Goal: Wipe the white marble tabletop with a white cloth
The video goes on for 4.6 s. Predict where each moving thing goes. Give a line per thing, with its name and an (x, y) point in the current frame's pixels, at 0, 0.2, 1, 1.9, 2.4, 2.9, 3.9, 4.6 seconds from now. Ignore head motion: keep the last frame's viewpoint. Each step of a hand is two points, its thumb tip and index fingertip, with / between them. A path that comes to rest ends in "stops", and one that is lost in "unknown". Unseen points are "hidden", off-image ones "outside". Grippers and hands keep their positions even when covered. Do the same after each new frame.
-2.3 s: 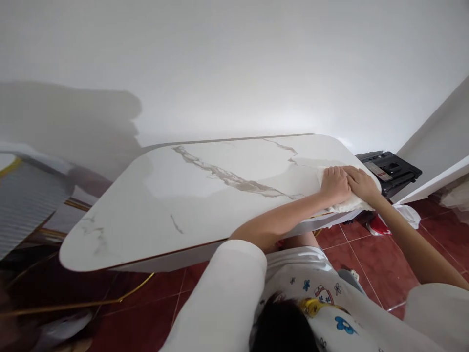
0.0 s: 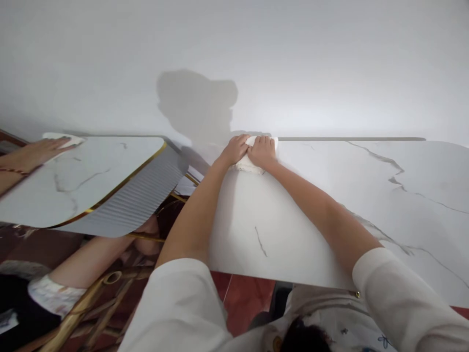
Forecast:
white cloth: (254, 154) (244, 165) (233, 237) (272, 158) (274, 150) (272, 176) (295, 222) (297, 154)
left hand: (248, 146)/(253, 141) (237, 156)/(246, 150) (223, 224)/(227, 202) (265, 147)/(271, 140) (270, 141)/(274, 134) (267, 165)/(271, 156) (288, 207)/(286, 189) (293, 146)/(294, 141)
right hand: (251, 146)/(258, 141) (241, 157)/(250, 150) (230, 228)/(235, 202) (271, 149)/(274, 144) (275, 143)/(278, 137) (273, 170)/(276, 158) (295, 212)/(292, 194) (296, 147)/(296, 140)

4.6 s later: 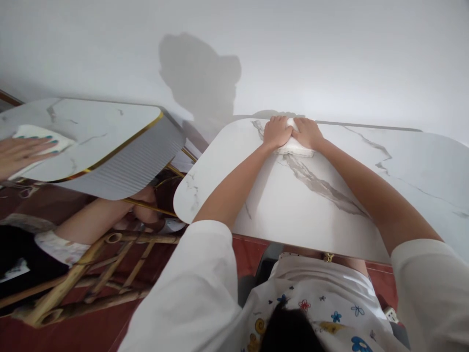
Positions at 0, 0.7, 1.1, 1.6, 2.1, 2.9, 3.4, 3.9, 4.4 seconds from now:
white cloth: (292, 137) (292, 130) (291, 144) (281, 196) (302, 217) (314, 146) (314, 131) (315, 150) (311, 205)
left hand: (288, 127)/(291, 123) (290, 120)/(293, 116) (289, 135)/(291, 127) (276, 182)/(279, 165) (297, 202)/(297, 180) (313, 136)/(314, 130) (313, 120)/(313, 119) (313, 139)/(316, 134) (308, 192)/(307, 173)
right hand: (292, 129)/(292, 123) (293, 122)/(295, 117) (293, 136)/(295, 128) (283, 186)/(284, 169) (302, 206)/(297, 184) (314, 138)/(313, 130) (314, 123)/(315, 119) (317, 142)/(318, 133) (314, 196)/(313, 177)

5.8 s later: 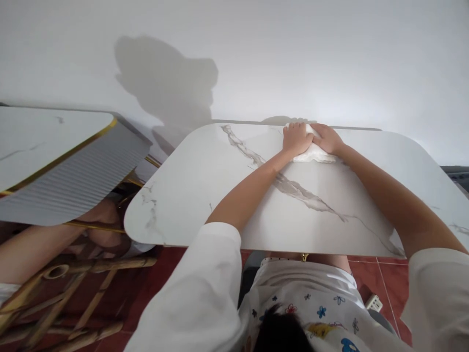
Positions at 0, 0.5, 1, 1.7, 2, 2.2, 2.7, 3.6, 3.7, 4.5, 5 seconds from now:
white cloth: (310, 145) (308, 135) (310, 151) (300, 213) (322, 220) (334, 220) (321, 164) (321, 144) (321, 150) (335, 225) (361, 210)
left hand: (307, 134)/(308, 130) (304, 123)/(305, 122) (306, 142)/(307, 137) (293, 203)/(293, 182) (316, 209)/(316, 187) (329, 210)/(329, 187) (319, 155)/(321, 145) (320, 135)/(320, 128) (319, 141)/(320, 133) (330, 216)/(327, 191) (360, 201)/(358, 179)
right hand: (307, 134)/(307, 127) (307, 124)/(306, 121) (307, 143)/(307, 133) (301, 204)/(297, 185) (324, 210)/(318, 188) (337, 211)/(331, 189) (321, 155)/(318, 144) (322, 137)/(322, 127) (322, 143)/(322, 132) (337, 216)/(329, 193) (362, 200)/(353, 179)

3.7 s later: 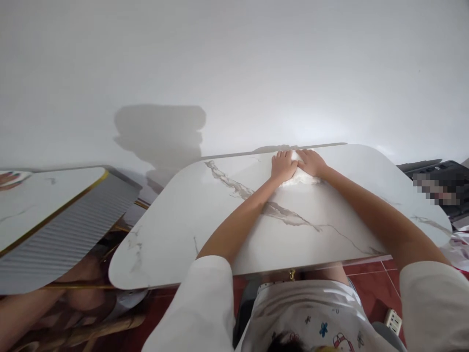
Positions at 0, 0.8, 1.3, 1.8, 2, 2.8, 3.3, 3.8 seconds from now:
white cloth: (298, 168) (313, 237) (336, 217) (317, 171) (312, 161) (311, 165) (320, 199) (329, 243)
left hand: (293, 161)/(293, 154) (307, 229)/(302, 205) (332, 209)/(328, 190) (314, 165)/(313, 155) (310, 156)/(310, 147) (310, 158)/(310, 149) (319, 192)/(315, 182) (328, 232)/(322, 207)
right hand: (296, 162)/(295, 152) (312, 227)/(303, 206) (335, 207)/(325, 190) (316, 163)/(311, 155) (311, 154)/(308, 147) (313, 158)/(310, 150) (320, 190)/(311, 177) (328, 229)/(314, 206)

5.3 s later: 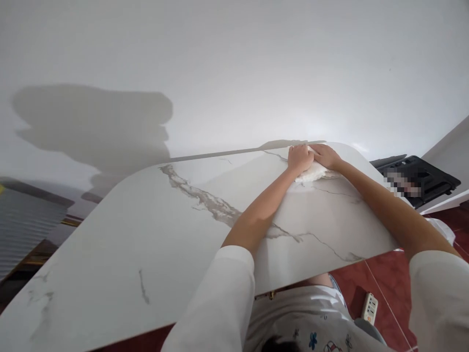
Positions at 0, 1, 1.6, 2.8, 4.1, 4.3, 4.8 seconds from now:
white cloth: (311, 165) (308, 167) (332, 213) (338, 179) (321, 167) (330, 180) (353, 222)
left hand: (308, 151)/(309, 153) (306, 153)/(305, 152) (326, 199)/(323, 183) (339, 170)/(335, 160) (321, 156)/(318, 147) (330, 171)/(326, 159) (353, 210)/(345, 187)
right hand: (310, 153)/(305, 148) (308, 155)/(302, 149) (329, 200)/(318, 184) (340, 170)/(327, 161) (323, 157)/(314, 150) (331, 170)/(322, 163) (351, 204)/(338, 189)

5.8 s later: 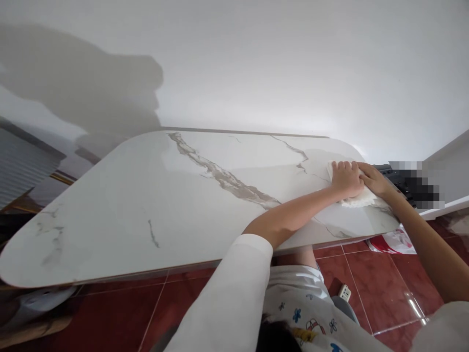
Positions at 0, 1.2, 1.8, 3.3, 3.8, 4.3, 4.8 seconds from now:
white cloth: (358, 186) (327, 152) (347, 192) (353, 169) (339, 153) (344, 165) (322, 205)
left hand: (359, 176)/(353, 163) (330, 144)/(328, 136) (353, 182)/(349, 170) (357, 157)/(353, 150) (343, 143)/(340, 139) (348, 156)/(345, 150) (321, 192)/(321, 177)
right hand: (357, 174)/(348, 166) (331, 144)/(324, 138) (352, 180)/(343, 169) (356, 158)/(349, 152) (343, 143)/(337, 139) unknown

